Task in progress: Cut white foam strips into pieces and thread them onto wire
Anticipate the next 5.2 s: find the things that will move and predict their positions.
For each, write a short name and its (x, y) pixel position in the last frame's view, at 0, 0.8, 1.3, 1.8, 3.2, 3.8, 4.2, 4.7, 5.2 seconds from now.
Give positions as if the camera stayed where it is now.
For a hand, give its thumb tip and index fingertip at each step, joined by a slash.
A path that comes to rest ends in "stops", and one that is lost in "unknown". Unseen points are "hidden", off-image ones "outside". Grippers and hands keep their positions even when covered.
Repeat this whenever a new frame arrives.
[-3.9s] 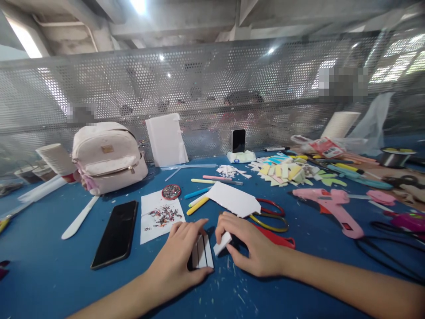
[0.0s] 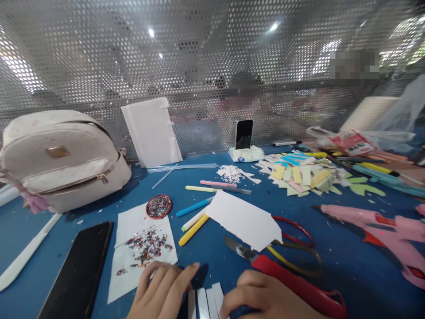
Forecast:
bunch of white foam strips: outside outside outside outside (198, 253) (202, 252) (200, 257) (200, 272) (196, 273)
single white foam strip: hidden outside outside outside (209, 248) (211, 240) (213, 236) stops
white foam sheet: (244, 220) (244, 220) (244, 220) (244, 220) (244, 220) (244, 220) (244, 220) (244, 223) (277, 297)

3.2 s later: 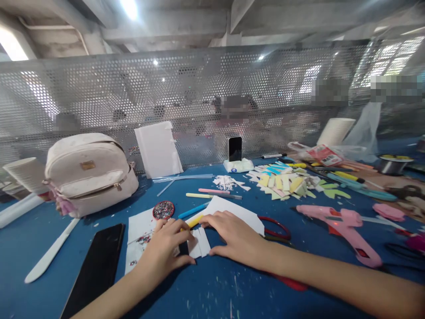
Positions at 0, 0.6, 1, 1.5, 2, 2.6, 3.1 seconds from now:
bunch of white foam strips: (197, 244) (199, 240) (197, 243) (198, 252) stops
single white foam strip: (205, 241) (207, 235) (208, 232) stops
white foam sheet: (238, 214) (238, 214) (238, 214) (233, 221) (248, 260) outside outside
red utility knife: (284, 280) (284, 280) (284, 280) (284, 280) (284, 280) (265, 262) (284, 271)
left hand: (195, 261)/(193, 245) (201, 293)/(206, 246) (203, 279)/(207, 252) (199, 269)/(204, 246) (181, 231)/(179, 209) outside/(172, 285) outside
right hand: (210, 257)/(199, 228) (210, 257)/(200, 229) (222, 220)/(214, 199) (233, 218)/(224, 196) (236, 235)/(221, 212) (262, 284)/(255, 265) (275, 261)/(249, 240)

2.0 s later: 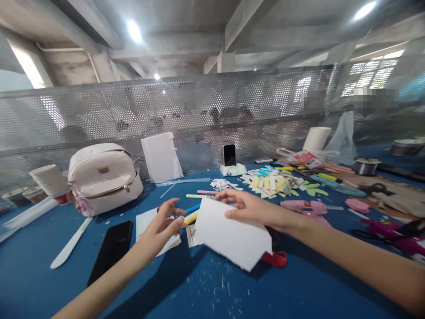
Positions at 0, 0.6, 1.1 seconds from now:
white foam sheet: (232, 234) (196, 311) (193, 312)
red utility knife: (272, 259) (252, 248) (267, 252)
left hand: (183, 214)/(181, 202) (171, 291)/(176, 261) (165, 296)/(172, 294)
right hand: (224, 217)/(214, 202) (246, 258)/(242, 245) (252, 235)/(236, 224)

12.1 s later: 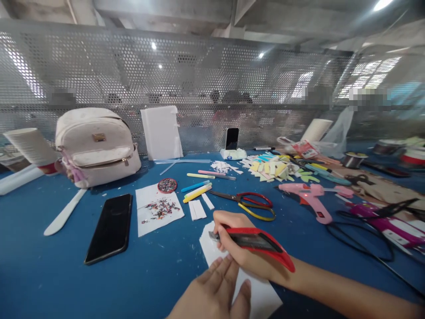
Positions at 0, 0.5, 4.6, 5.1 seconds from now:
red utility knife: (254, 241) (257, 247) (263, 234) (314, 210)
right hand: (216, 224)/(223, 240) (217, 227)/(228, 244) (227, 231)/(223, 236) (256, 203)/(247, 208)

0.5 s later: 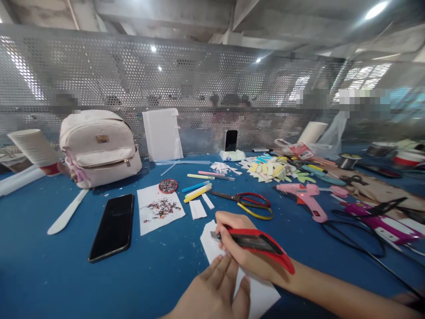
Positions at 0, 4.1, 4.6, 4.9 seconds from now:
red utility knife: (256, 242) (261, 231) (308, 206) (251, 218)
right hand: (218, 224)/(228, 240) (227, 228)/(223, 233) (254, 201)/(247, 206) (242, 227)/(251, 236)

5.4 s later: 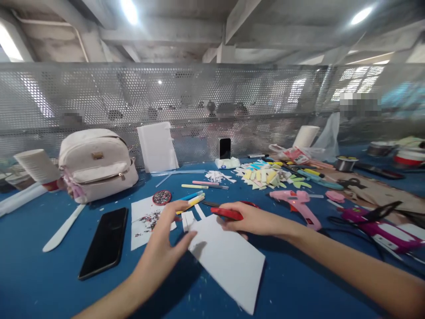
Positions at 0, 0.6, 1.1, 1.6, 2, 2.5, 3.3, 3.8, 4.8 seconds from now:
white foam sheet: (228, 258) (232, 264) (233, 263) (233, 261) (232, 260) (231, 257) (223, 262) (214, 272) (212, 253)
red utility knife: (227, 213) (222, 223) (224, 222) (224, 221) (224, 220) (224, 217) (225, 210) (254, 214) (231, 234)
left hand: (197, 233)/(196, 212) (203, 255)/(201, 251) (203, 251)/(205, 251) (204, 251)/(205, 251) (202, 245)/(203, 253) (200, 240)/(201, 245) (195, 232)/(191, 227) (193, 254)/(205, 248) (196, 261)/(205, 251)
right hand: (219, 229)/(217, 223) (216, 235)/(221, 237) (217, 237)/(224, 238) (216, 236)/(224, 235) (215, 235)/(225, 233) (214, 230)/(225, 229) (214, 215)/(217, 216) (228, 206)/(227, 220) (217, 235)/(216, 237)

